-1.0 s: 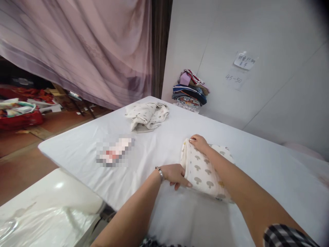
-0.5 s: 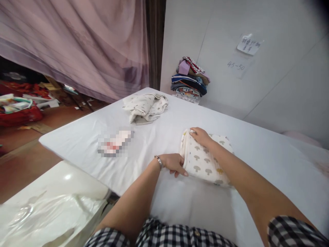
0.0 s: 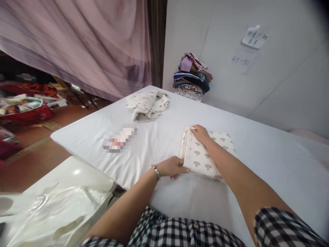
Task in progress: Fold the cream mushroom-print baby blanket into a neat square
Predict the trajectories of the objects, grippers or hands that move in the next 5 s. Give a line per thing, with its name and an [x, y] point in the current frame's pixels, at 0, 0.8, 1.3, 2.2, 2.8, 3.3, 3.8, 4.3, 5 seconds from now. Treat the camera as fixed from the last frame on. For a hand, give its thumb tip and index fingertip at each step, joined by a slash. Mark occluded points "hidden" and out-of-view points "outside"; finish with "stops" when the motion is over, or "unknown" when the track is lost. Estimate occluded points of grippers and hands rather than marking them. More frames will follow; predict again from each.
cream mushroom-print baby blanket: [207, 152] [208, 154] [206, 153] [210, 152] [209, 152] [209, 153] [210, 153] [210, 156] [196, 155]
left hand: [189, 172]/[180, 174] [195, 145]/[192, 139] [204, 140]/[196, 130] unknown
right hand: [192, 129]/[191, 129] [202, 142]/[201, 134] [211, 142]/[214, 135] [235, 179]/[240, 164] [240, 183]/[240, 167] [218, 146]/[221, 138] [229, 148]/[233, 142] [235, 160]/[231, 153] [230, 157]/[231, 146]

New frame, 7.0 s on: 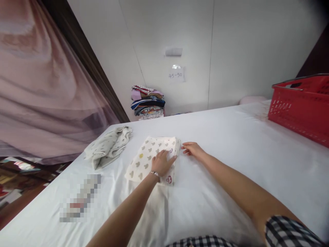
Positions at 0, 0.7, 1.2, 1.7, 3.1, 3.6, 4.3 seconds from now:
left hand: [176, 157]/[170, 152] [166, 148]/[168, 149] [171, 152]/[170, 148] [166, 151]/[167, 149] [147, 155]/[142, 151] stops
right hand: [183, 147]/[182, 145] [178, 145]/[178, 143] [176, 149]/[177, 150] [177, 146]/[178, 148] [173, 165]/[176, 166] [170, 172]/[171, 175] [171, 181]/[170, 182]

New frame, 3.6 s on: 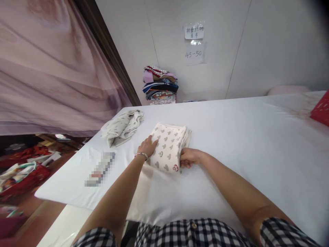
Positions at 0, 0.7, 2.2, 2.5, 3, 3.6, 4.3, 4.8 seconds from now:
left hand: [157, 140]/[152, 136] [158, 140]/[153, 135] [177, 138]/[174, 132] stops
right hand: [178, 160]/[179, 164] [179, 169]/[177, 170] [182, 162]/[182, 163] [182, 146]/[184, 147] [185, 146]/[187, 146] [185, 140]/[187, 142] [185, 138]/[186, 138] [187, 136]/[189, 137]

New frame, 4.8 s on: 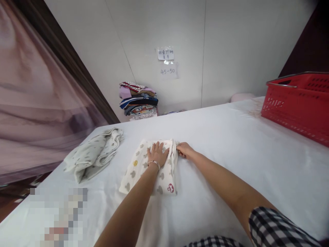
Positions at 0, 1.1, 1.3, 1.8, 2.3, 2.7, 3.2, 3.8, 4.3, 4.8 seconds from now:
cream mushroom-print baby blanket: [152, 165] [152, 167] [152, 167] [154, 169] [154, 170] [157, 168] [156, 174] [157, 175] [163, 172] [163, 174]
left hand: [168, 149]/[162, 143] [168, 149]/[163, 144] [169, 149]/[163, 143] [168, 148]/[164, 144] [139, 164]/[132, 161] [138, 166]/[135, 167] [131, 169]/[139, 169] [129, 168]/[140, 168] [135, 173]/[138, 169] [129, 168]/[134, 167]
right hand: [175, 149]/[177, 150] [179, 141]/[178, 143] [180, 140]/[179, 141] [172, 145]/[174, 140] [160, 152]/[161, 140] [157, 174]/[160, 160] [162, 176]/[162, 162] [151, 158]/[155, 149] [154, 150]/[157, 141] [162, 150]/[166, 150]

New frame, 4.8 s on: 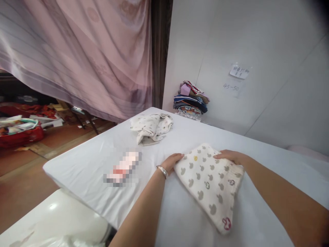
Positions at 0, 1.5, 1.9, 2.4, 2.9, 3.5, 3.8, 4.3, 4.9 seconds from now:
cream mushroom-print baby blanket: [211, 183] [217, 180] [220, 179] [219, 174] [222, 181] [219, 179] [218, 178] [216, 178] [219, 178]
left hand: [185, 156]/[185, 157] [193, 159]/[190, 152] [242, 242]/[246, 200] [223, 198]/[225, 181] [228, 224]/[241, 209] [244, 171]/[238, 164] [233, 165]/[234, 165] [243, 171]/[235, 158] [257, 177]/[246, 160]
right hand: [215, 159]/[214, 160] [243, 190]/[236, 187] [249, 190]/[242, 182] [257, 180]/[249, 181] [258, 178]/[248, 173] [257, 180]/[245, 171] [253, 180]/[244, 169] [252, 179]/[244, 171] [256, 180]/[248, 178]

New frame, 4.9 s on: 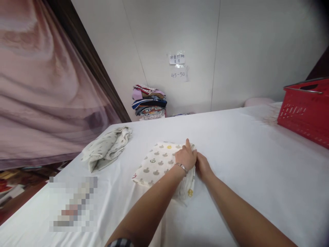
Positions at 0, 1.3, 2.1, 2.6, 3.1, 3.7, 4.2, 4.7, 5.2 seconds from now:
cream mushroom-print baby blanket: [166, 168] [175, 167] [170, 170] [172, 169] [172, 170] [171, 169] [172, 170] stops
left hand: [195, 151]/[187, 140] [154, 155]/[152, 159] [177, 195]/[174, 177] [183, 196]/[186, 185] [186, 199]/[189, 183] [186, 198]/[190, 185] [184, 202]/[187, 187] [139, 183]/[141, 174] [140, 181]/[143, 178]
right hand: [194, 153]/[191, 154] [193, 154]/[202, 145] unknown

